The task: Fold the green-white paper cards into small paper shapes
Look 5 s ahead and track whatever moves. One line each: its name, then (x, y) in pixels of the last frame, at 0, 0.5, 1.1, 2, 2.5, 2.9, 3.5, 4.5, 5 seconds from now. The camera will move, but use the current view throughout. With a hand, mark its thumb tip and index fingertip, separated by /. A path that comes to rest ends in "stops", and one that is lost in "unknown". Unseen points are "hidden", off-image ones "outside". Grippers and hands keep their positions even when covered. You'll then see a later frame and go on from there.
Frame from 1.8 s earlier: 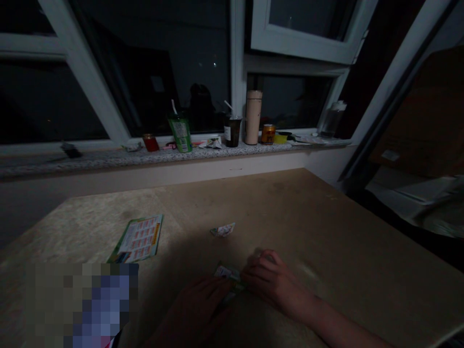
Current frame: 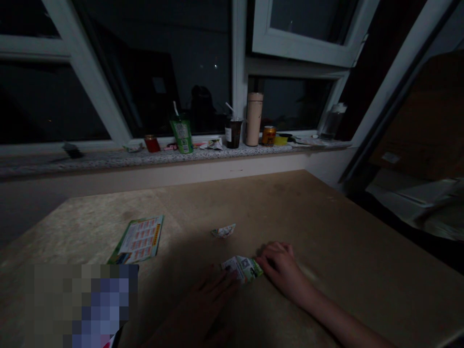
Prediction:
green-white printed paper card: (241, 270) (244, 271) (243, 274) (238, 280) (236, 281) (236, 281) (236, 273) (237, 277) (237, 277)
left hand: (226, 325)/(243, 283) (228, 339)/(246, 290) (231, 331)/(241, 275) (224, 319)/(235, 270) (225, 319)/(235, 271) (225, 319)/(237, 271) (224, 340)/(236, 282) outside/(243, 288) outside/(242, 287)
right hand: (257, 258)/(263, 268) (251, 270)/(257, 261) (252, 270)/(253, 266) (248, 298)/(232, 285) (249, 301)/(231, 285) (248, 300)/(231, 288) (249, 300)/(232, 287) (247, 295)/(233, 267) (244, 292)/(232, 266)

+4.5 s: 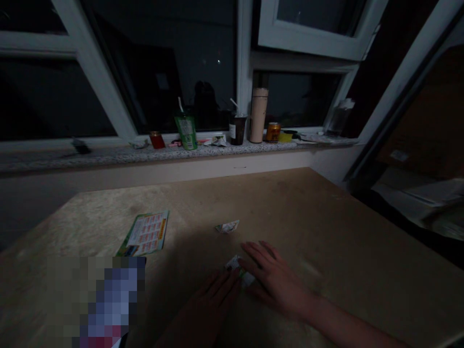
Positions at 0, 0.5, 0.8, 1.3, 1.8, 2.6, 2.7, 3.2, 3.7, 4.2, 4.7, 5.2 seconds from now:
left hand: (236, 340)/(247, 281) (236, 341)/(246, 280) (235, 340)/(246, 279) (237, 342)/(246, 281) (238, 344)/(247, 279) (238, 344)/(247, 279) (237, 344)/(247, 280) (238, 342)/(248, 280) (238, 341)/(246, 279) (235, 336)/(246, 280) (231, 333)/(245, 282) (229, 322)/(244, 283)
right hand: (251, 289)/(237, 262) (247, 286)/(236, 260) (245, 281)/(236, 258) (243, 290)/(235, 255) (245, 281)/(235, 256) (252, 272)/(238, 259) (252, 272)/(238, 260) (250, 280)/(237, 259) (253, 294)/(240, 268) (257, 299)/(245, 275) (257, 296)/(249, 282) (258, 291)/(249, 277)

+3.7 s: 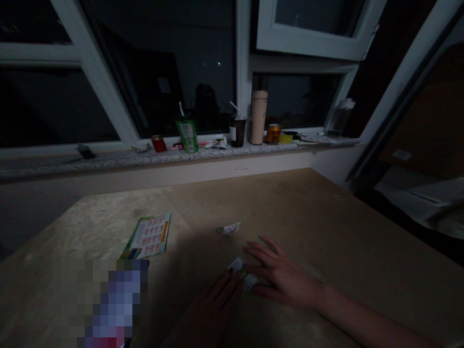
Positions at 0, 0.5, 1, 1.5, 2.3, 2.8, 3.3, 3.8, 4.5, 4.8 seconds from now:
green-white printed paper card: (243, 274) (243, 274) (243, 273) (243, 272) (240, 263) (248, 272) (251, 275) (249, 271) stops
left hand: (240, 344)/(248, 281) (237, 339)/(248, 283) (234, 336)/(247, 285) (232, 325)/(247, 285) (230, 317)/(246, 283) (231, 318)/(255, 299) (238, 323)/(262, 312) (234, 319)/(257, 301) (227, 318)/(244, 280) (230, 310)/(243, 276)
right hand: (255, 297)/(242, 270) (259, 302)/(247, 277) (259, 299)/(251, 285) (260, 293)/(251, 279) (250, 274)/(241, 263) (248, 256)/(246, 262) (245, 251)/(248, 260) (242, 267)/(239, 250) (249, 278)/(247, 272) (248, 302)/(253, 281)

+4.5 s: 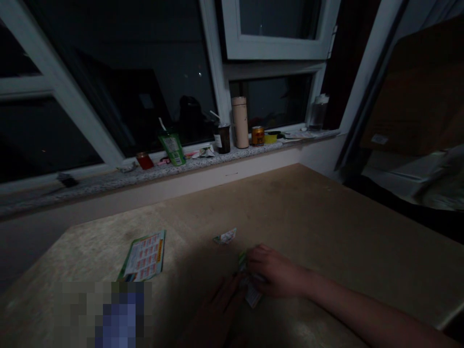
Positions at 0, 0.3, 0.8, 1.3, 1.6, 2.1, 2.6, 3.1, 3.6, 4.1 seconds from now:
green-white printed paper card: (249, 280) (248, 280) (241, 272) stops
left hand: (234, 332)/(246, 288) (235, 323)/(245, 284) (235, 334)/(249, 286) (239, 343)/(252, 293) (240, 343)/(252, 290) (242, 345)/(252, 291) outside/(252, 291) (245, 347)/(253, 293) (248, 346)/(256, 289) (247, 341)/(257, 287)
right hand: (252, 285)/(249, 280) (253, 311)/(255, 288) (253, 290)/(255, 289) (247, 270)/(253, 267) (246, 272)/(252, 265) (245, 267)/(250, 265) stops

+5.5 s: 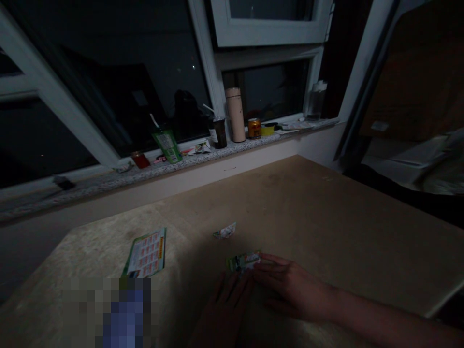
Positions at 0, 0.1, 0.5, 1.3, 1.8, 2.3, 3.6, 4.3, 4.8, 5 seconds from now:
green-white printed paper card: (244, 263) (243, 263) (243, 263) (244, 263) (244, 264) (243, 266) (242, 276) (246, 276) stops
left hand: (258, 340)/(255, 282) (258, 340)/(255, 281) (256, 338)/(256, 281) (257, 342)/(257, 281) (257, 342)/(256, 282) (251, 338)/(255, 285) (239, 308)/(242, 273) (237, 296)/(248, 281) (247, 299)/(250, 278) (250, 295)/(250, 276)
right hand: (266, 305)/(248, 281) (266, 300)/(250, 281) (265, 293)/(254, 283) (267, 280)/(256, 274) (262, 291)/(250, 278) (263, 282)/(253, 271) (267, 296)/(247, 272) (263, 288)/(253, 279) (260, 290)/(253, 286) (261, 289)/(255, 288)

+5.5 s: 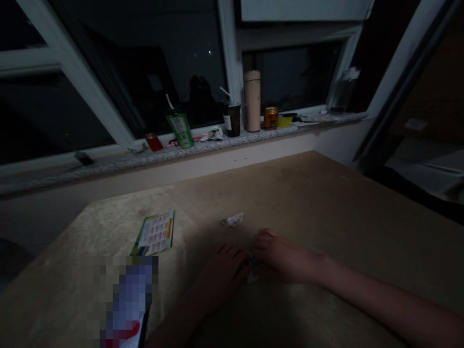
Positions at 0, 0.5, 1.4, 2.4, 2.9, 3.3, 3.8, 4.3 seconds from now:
left hand: (248, 266)/(250, 267) (244, 263)/(249, 264) (246, 263)/(249, 253) (250, 265)/(249, 275) (253, 265)/(245, 283) (246, 265)/(243, 285) (244, 263)/(241, 285) (242, 261)/(242, 281)
right hand: (254, 271)/(257, 265) (251, 263)/(256, 259) (257, 266)/(270, 268) (250, 266)/(256, 270) (249, 272)/(254, 275) (251, 270)/(257, 274) (256, 263)/(265, 267) (262, 258)/(275, 262)

